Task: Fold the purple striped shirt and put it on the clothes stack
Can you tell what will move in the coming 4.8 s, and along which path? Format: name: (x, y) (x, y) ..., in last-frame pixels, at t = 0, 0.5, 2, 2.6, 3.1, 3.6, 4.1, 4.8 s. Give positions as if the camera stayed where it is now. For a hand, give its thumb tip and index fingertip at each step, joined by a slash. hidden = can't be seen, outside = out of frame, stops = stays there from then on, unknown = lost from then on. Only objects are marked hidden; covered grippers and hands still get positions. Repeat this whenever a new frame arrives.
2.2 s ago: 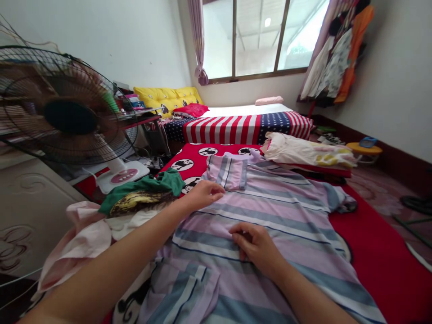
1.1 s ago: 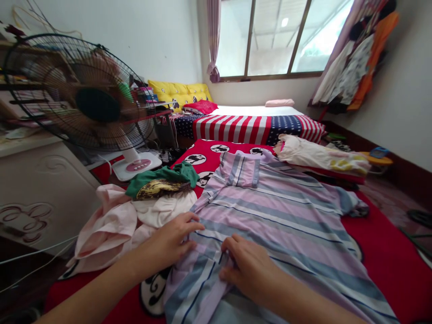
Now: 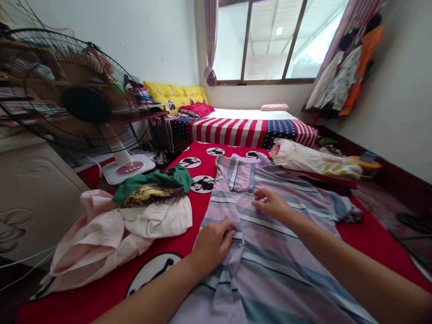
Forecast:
purple striped shirt: (270, 243) (265, 230) (261, 223) (273, 248) (273, 239) (268, 237) (264, 251) (259, 246)
left hand: (232, 231)/(237, 232) (232, 238)/(232, 210) (242, 242)/(236, 216) (241, 253)/(240, 223) (261, 225)/(263, 216) (251, 213)/(254, 203) (248, 214)/(250, 200) (266, 198)/(264, 192)
right hand: (252, 203)/(253, 199) (248, 174)/(246, 168) (236, 175)/(234, 166) (336, 238)/(330, 230) (336, 203)/(346, 203) (297, 182)/(299, 178) (365, 318)/(350, 300) unknown

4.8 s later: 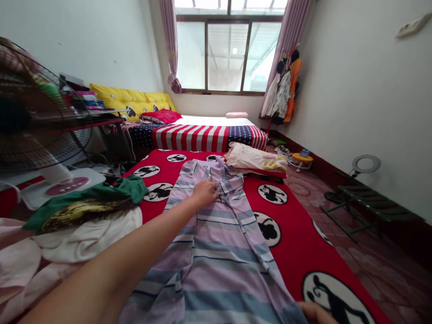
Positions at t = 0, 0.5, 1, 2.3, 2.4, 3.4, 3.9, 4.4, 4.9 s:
purple striped shirt: (213, 241) (199, 236) (191, 243) (186, 262) (185, 266) (205, 230) (204, 229) stops
left hand: (219, 196)/(217, 191) (200, 155)/(198, 159) (175, 188)/(178, 184) unknown

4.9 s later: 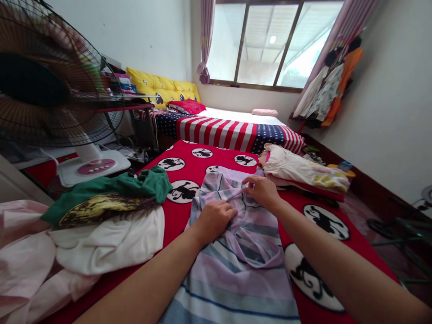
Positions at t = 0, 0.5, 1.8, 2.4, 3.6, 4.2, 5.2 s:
purple striped shirt: (236, 248) (234, 246) (233, 248) (237, 247) (233, 247) (234, 258) (234, 281)
left hand: (233, 215)/(236, 217) (233, 213)/(232, 196) (231, 210)/(223, 191) (233, 213)/(228, 195) (240, 215)/(229, 194) (223, 196)/(226, 193) (200, 308)/(222, 272)
right hand: (246, 188)/(243, 185) (230, 186)/(226, 181) (230, 207)/(226, 192) (261, 195)/(259, 193) (258, 217)/(258, 213) (270, 222)/(263, 223) outside

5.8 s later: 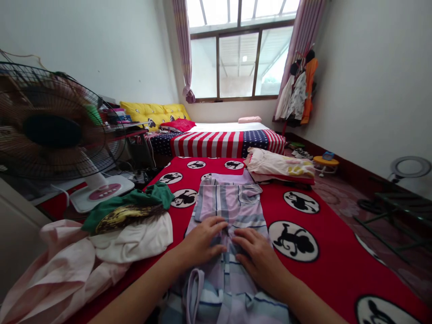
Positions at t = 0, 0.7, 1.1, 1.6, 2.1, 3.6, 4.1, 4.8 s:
purple striped shirt: (226, 250) (224, 241) (233, 236) (232, 228) (226, 231) (231, 234) (234, 236) (230, 256)
left hand: (227, 249)/(230, 225) (241, 206)/(246, 198) (262, 196)/(258, 188) (256, 179)/(255, 181) (241, 187)/(239, 187) (245, 189)/(252, 185) (244, 192)/(251, 182) (209, 214)/(212, 207)
right hand: (238, 252)/(231, 241) (234, 263)/(235, 260) (233, 267)/(233, 257) (228, 270)/(233, 256) (234, 264)/(234, 257) (246, 248)/(259, 224) (248, 206)/(251, 194) (252, 202)/(255, 191)

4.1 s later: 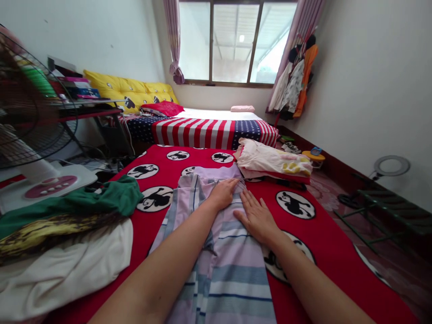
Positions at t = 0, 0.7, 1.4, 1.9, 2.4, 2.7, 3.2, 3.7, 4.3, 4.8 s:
purple striped shirt: (216, 248) (207, 283) (204, 297) (207, 256) (209, 224) (212, 220) (209, 230) (208, 254) (216, 239) (218, 240)
left hand: (231, 191)/(241, 179) (182, 225)/(189, 214) outside unknown
right hand: (235, 209)/(240, 193) (241, 205)/(244, 190) outside unknown

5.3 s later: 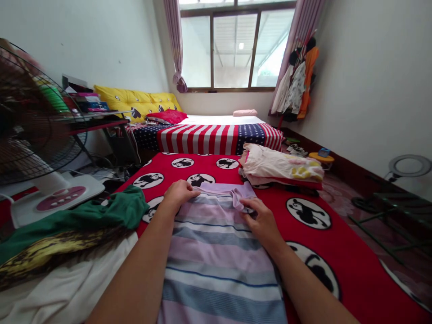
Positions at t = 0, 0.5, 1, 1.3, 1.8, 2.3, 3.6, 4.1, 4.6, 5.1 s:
purple striped shirt: (219, 252) (222, 250) (224, 253) (224, 255) (227, 257) (218, 255) (219, 253) (225, 259) (228, 253) (226, 257)
right hand: (244, 212)/(240, 201) (258, 196)/(257, 195) (260, 198)/(265, 186) (247, 204)/(241, 196) (241, 210)/(246, 194) (241, 210)/(244, 194) (243, 208)/(241, 199) (257, 202)/(257, 194) (256, 204)/(259, 203) (223, 221)/(229, 200)

